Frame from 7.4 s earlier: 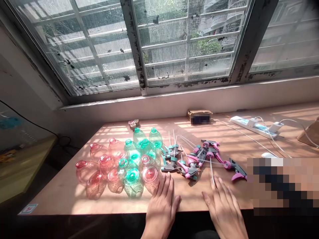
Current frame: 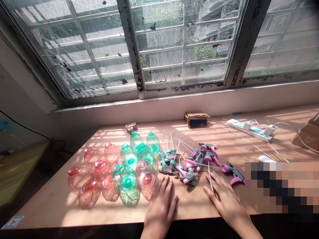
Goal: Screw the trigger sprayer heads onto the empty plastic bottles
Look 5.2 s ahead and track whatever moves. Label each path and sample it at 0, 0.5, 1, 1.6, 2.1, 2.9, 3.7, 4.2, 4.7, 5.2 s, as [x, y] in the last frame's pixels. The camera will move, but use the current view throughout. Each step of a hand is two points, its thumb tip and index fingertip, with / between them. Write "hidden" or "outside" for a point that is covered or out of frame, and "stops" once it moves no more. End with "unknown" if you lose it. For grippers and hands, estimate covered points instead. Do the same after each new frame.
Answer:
pink transparent plastic bottle: [146, 177] [149, 175] [155, 177] [173, 176] [171, 176] [175, 178] stops
pink and grey trigger sprayer head: [207, 153] [205, 154] [256, 178] [237, 173] [203, 176] [208, 183] stops
left hand: [173, 198]/[175, 183] [161, 170]/[139, 161] [162, 177]/[143, 168] [171, 183]/[172, 167] [164, 175]/[153, 165] [173, 180]/[162, 165] [174, 182]/[156, 165] [177, 186]/[164, 166] [175, 183]/[160, 164] [177, 184]/[163, 165]
right hand: [209, 188]/[206, 177] [201, 153]/[205, 150] [240, 173]/[263, 161] [223, 174]/[247, 160] [196, 178]/[195, 172] [194, 183]/[193, 176] [194, 180]/[194, 180] [197, 180]/[199, 177] stops

